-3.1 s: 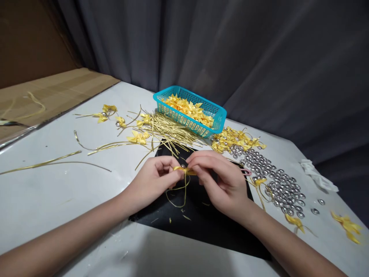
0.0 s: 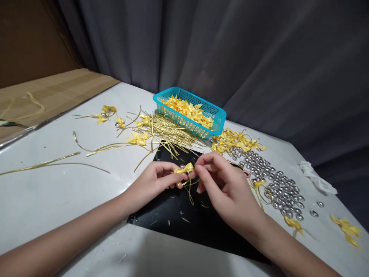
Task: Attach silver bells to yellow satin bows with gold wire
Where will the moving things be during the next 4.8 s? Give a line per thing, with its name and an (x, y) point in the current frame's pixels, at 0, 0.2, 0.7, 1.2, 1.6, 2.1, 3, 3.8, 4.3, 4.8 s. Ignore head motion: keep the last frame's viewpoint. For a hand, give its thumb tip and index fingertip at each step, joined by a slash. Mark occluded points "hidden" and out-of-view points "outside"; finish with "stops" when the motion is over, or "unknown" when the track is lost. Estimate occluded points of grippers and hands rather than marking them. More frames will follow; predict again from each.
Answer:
yellow satin bow with silver bell and gold loop: (185, 169) (186, 172) (185, 166) (186, 164) (188, 164) (186, 162) (178, 162) (178, 160) (178, 162) (174, 161)
sewing needle with yellow thread: (194, 170) (194, 169) (192, 174) (196, 172) (197, 168) (191, 167) (218, 162) (189, 168) (192, 164) (328, 120)
left hand: (188, 176)/(186, 184) (184, 174)/(187, 187) (184, 170)/(187, 179) (187, 168)/(185, 173) (185, 168)/(186, 166) (185, 167)/(183, 167) (180, 162)/(177, 170) (181, 165)/(176, 168) (180, 166)/(176, 169) (175, 165)/(172, 169)
right hand: (197, 167)/(196, 172) (196, 167)/(195, 172) (197, 174)/(196, 181) (197, 170)/(196, 176) (201, 160)/(200, 167) (191, 164)/(193, 170) (222, 158)/(219, 168) (191, 163)/(187, 168) (193, 162)/(190, 168) (287, 136)/(286, 146)

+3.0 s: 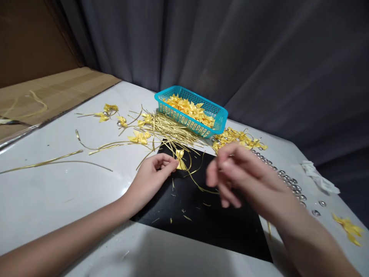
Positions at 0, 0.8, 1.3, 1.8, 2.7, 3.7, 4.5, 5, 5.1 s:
yellow satin bow with silver bell and gold loop: (180, 160) (180, 158) (180, 160) (177, 159) (180, 164) (188, 167) (187, 164) (185, 162) (184, 161)
sewing needle with yellow thread: (221, 160) (191, 166) (194, 162) (335, 117) (193, 171) (191, 169) (191, 171) stops
left hand: (182, 160)/(179, 168) (183, 163)/(178, 167) (182, 164)/(178, 168) (177, 163)/(174, 167) (181, 167)/(179, 172) (187, 169)/(183, 173) (187, 171)/(185, 172) (188, 170)/(184, 172) (186, 168)/(184, 169)
right hand: (225, 156)/(222, 166) (193, 161)/(189, 167) (195, 160)/(192, 166) (292, 133)/(292, 144) (197, 168)/(183, 170) (185, 172)/(189, 175) (183, 172)/(187, 173) (185, 170)/(186, 173) (192, 167)/(186, 170)

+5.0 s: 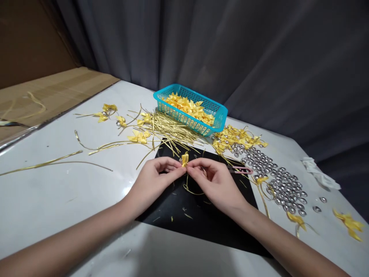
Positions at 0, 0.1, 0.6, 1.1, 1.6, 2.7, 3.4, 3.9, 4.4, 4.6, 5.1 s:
sewing needle with yellow thread: (191, 170) (191, 171) (216, 153) (187, 166) (186, 165) (185, 165) (189, 168) (191, 170) (190, 170) (194, 169) (194, 169)
left hand: (188, 169)/(184, 170) (186, 166)/(183, 168) (182, 163)/(181, 166) (183, 166)/(183, 169) (185, 164)/(183, 167) (184, 166)/(181, 170) (183, 169)/(183, 173) (185, 166)/(186, 171) stops
right hand: (185, 169)/(186, 171) (191, 165)/(186, 169) (210, 159)/(210, 161) (190, 168)/(186, 170) (184, 167)/(184, 168) (187, 162)/(182, 166) unknown

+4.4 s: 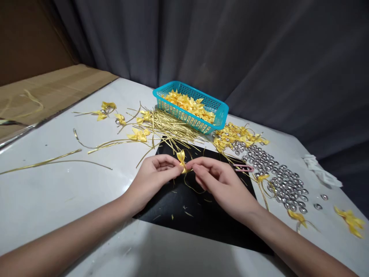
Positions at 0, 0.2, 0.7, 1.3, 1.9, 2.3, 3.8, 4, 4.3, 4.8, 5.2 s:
yellow satin bow with silver bell and gold loop: (182, 161) (183, 161) (183, 162) (183, 163) (183, 160) (183, 159) (187, 171) (188, 171) (185, 170) (187, 182) (187, 178)
sewing needle with yellow thread: (190, 168) (194, 168) (194, 167) (191, 168) (190, 167) (190, 166) (228, 174) (196, 178) (217, 174) (262, 167) (194, 185)
left hand: (186, 168)/(182, 170) (186, 166)/(181, 169) (187, 166)/(183, 168) (186, 169)/(181, 170) (187, 167)/(182, 166) (188, 167)/(183, 164) (187, 172)/(185, 175) (188, 173)/(185, 177) (185, 172)/(184, 176) (186, 183)/(184, 184) (186, 180)/(183, 181)
right hand: (191, 165)/(183, 172) (194, 160)/(187, 166) (195, 160)/(188, 167) (191, 162)/(184, 170) (190, 159)/(183, 166) (190, 159)/(183, 165) (247, 178)/(243, 176) (202, 182)/(196, 188) unknown

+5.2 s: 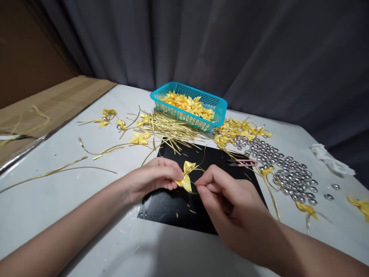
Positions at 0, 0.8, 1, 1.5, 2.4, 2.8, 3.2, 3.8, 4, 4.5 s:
yellow satin bow with silver bell and gold loop: (186, 176) (186, 176) (186, 175) (185, 171) (185, 169) (186, 168) (185, 168) (187, 171) (186, 170) (184, 167)
sewing needle with yellow thread: (193, 182) (192, 181) (192, 180) (189, 176) stops
left hand: (186, 178)/(183, 180) (183, 177)/(184, 178) (185, 177)/(184, 179) (184, 175)/(183, 175) (184, 177)/(180, 173) (183, 174)/(181, 171) (183, 174)/(182, 172) (186, 176)/(185, 174) (186, 174)/(184, 173) (183, 172)/(179, 172)
right hand: (202, 189)/(206, 199) (201, 188)/(204, 197) (200, 188)/(203, 197) (192, 179)/(193, 184) (190, 171)/(193, 177) (191, 172)/(192, 178) (189, 171)/(190, 177) (194, 177)/(190, 181) stops

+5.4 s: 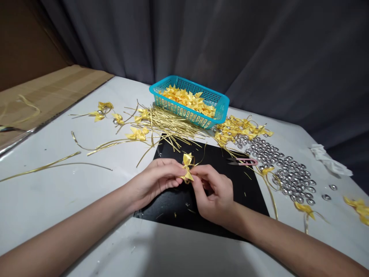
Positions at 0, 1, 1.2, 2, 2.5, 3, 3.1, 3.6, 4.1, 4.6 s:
yellow satin bow with silver bell and gold loop: (187, 168) (187, 171) (188, 166) (191, 162) (193, 162) (190, 161) stops
left hand: (187, 171)/(184, 173) (186, 175)/(180, 180) (189, 169)/(185, 173) (188, 169)/(185, 167) stops

